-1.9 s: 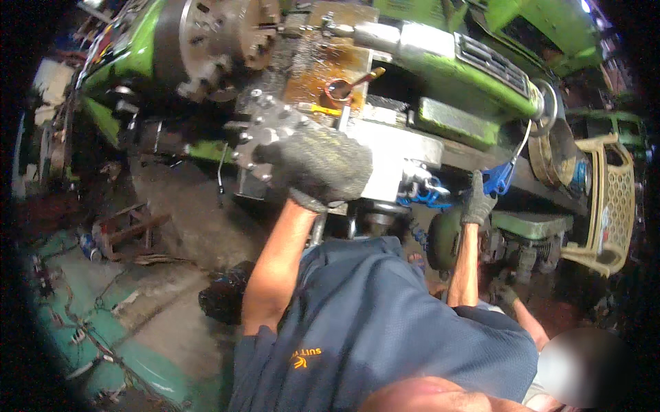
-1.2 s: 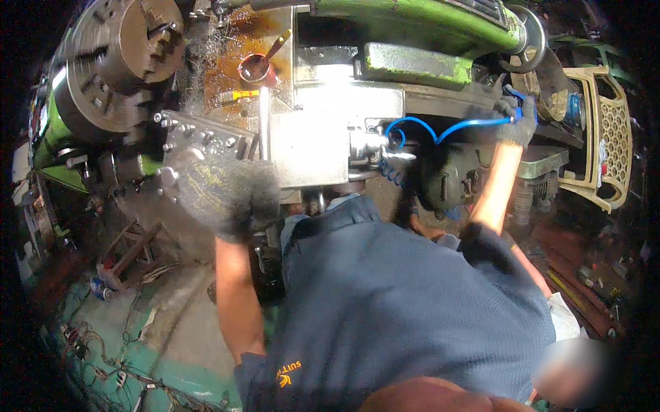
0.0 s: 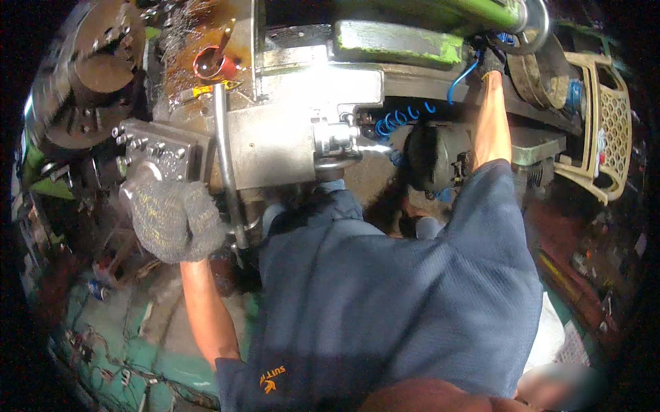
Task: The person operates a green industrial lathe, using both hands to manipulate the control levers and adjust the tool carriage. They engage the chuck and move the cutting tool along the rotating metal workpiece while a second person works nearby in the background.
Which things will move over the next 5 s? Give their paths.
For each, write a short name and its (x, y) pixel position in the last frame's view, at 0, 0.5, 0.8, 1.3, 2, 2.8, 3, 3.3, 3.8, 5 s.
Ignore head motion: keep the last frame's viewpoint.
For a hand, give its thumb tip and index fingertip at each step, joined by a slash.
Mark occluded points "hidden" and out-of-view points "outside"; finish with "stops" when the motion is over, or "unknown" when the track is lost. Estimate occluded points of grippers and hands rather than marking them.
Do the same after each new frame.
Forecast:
blue air blow gun: (495, 43) (475, 49) (466, 49) (466, 49) (466, 49) (466, 49) (466, 49) hidden hidden hidden
red and yellow oil brush: (225, 43) (225, 43) (225, 43) (215, 49) (189, 69) (155, 15) (146, 33) (223, 51) stops
bent metal lathe lever with black knob: (162, 165) (162, 165) (162, 165) (162, 165) (162, 165) (162, 165) (162, 165) (162, 165) (174, 159) (145, 169)
right hand: (484, 39)/(481, 38) (471, 57)/(483, 51) (469, 63)/(496, 56) (223, 37)/(230, 30) (209, 45)/(210, 35) (172, 4)/outside (176, 13)/outside (255, 29)/(262, 18) (313, 52)/(330, 39) (473, 54)/(472, 63)

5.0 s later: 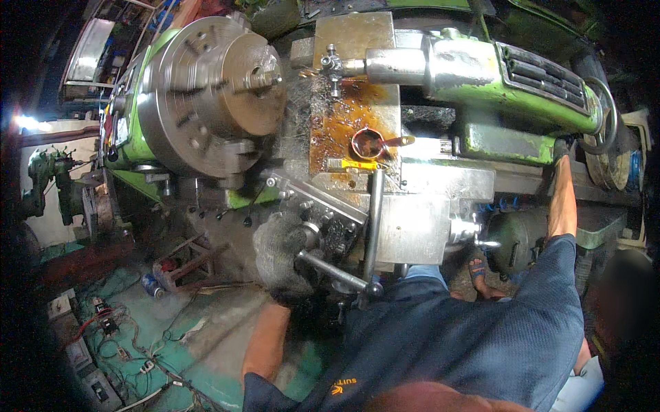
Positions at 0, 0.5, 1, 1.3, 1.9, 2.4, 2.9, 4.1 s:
blue air blow gun: hidden hidden (567, 143) (567, 143) (549, 186) stops
left hand: (309, 248)/(305, 229) (324, 258)/(321, 238) (331, 260)/(330, 240) (328, 259)/(327, 239) (332, 250)/(320, 228) (309, 261)/(296, 229) (123, 111)/(123, 113) (137, 90)/(136, 91)
right hand: (558, 146)/(557, 154) (558, 160)/(555, 169) (555, 148)/(552, 159) (552, 132)/(549, 144) (517, 173)/(525, 162) (441, 216)/(452, 204) (442, 213)/(451, 199) (441, 212)/(453, 197)

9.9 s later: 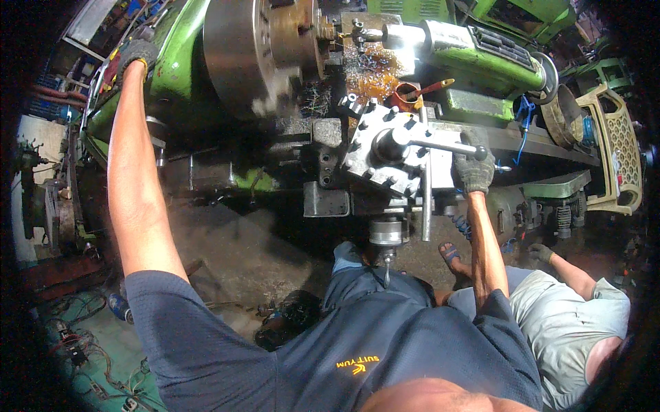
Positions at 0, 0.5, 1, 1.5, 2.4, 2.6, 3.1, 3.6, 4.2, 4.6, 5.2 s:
left hand: (151, 40)/(143, 47) (149, 42)/(142, 48) (148, 47)/(143, 48) (149, 44)/(144, 45) (147, 46)/(141, 46) (145, 47)/(139, 48) (150, 43)/(143, 45) (148, 46)/(141, 46) (152, 40)/(145, 44) (144, 52)/(137, 52) (135, 53)/(131, 57)

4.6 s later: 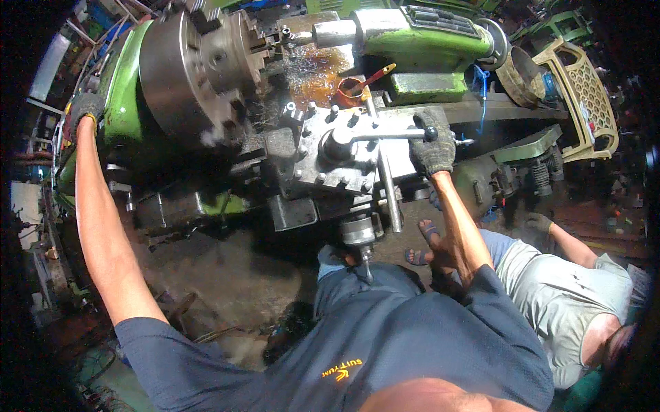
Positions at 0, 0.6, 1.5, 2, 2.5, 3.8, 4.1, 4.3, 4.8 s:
bent metal lathe lever with black knob: hidden hidden hidden hidden hidden (227, 202) (228, 205) (229, 206) (239, 220)
left hand: (97, 97)/(91, 99) (89, 101)/(86, 105) (95, 98)/(90, 102) (96, 97)/(92, 102) (127, 148)/(103, 139) (233, 224)/(233, 225) (238, 229)/(237, 230) (239, 232)/(238, 229) (259, 248)/(256, 249)

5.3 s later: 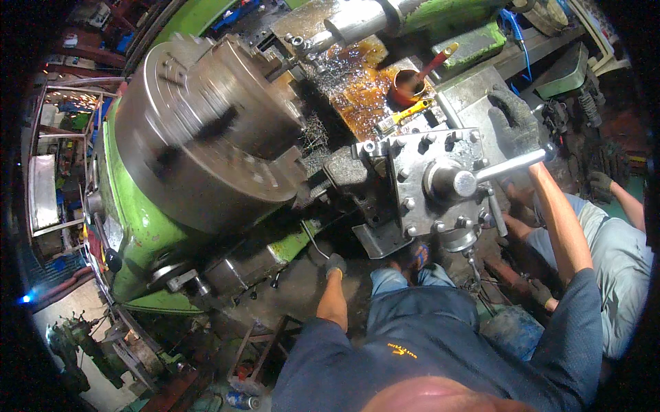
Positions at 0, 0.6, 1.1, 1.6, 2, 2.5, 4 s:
bent metal lathe lever with black knob: (313, 243) (316, 239) (314, 238) (327, 253) stops
left hand: (341, 257)/(340, 258) (341, 255)/(337, 254) (335, 254)/(329, 248) (198, 278)/(183, 274) (107, 249)/(101, 233) stops

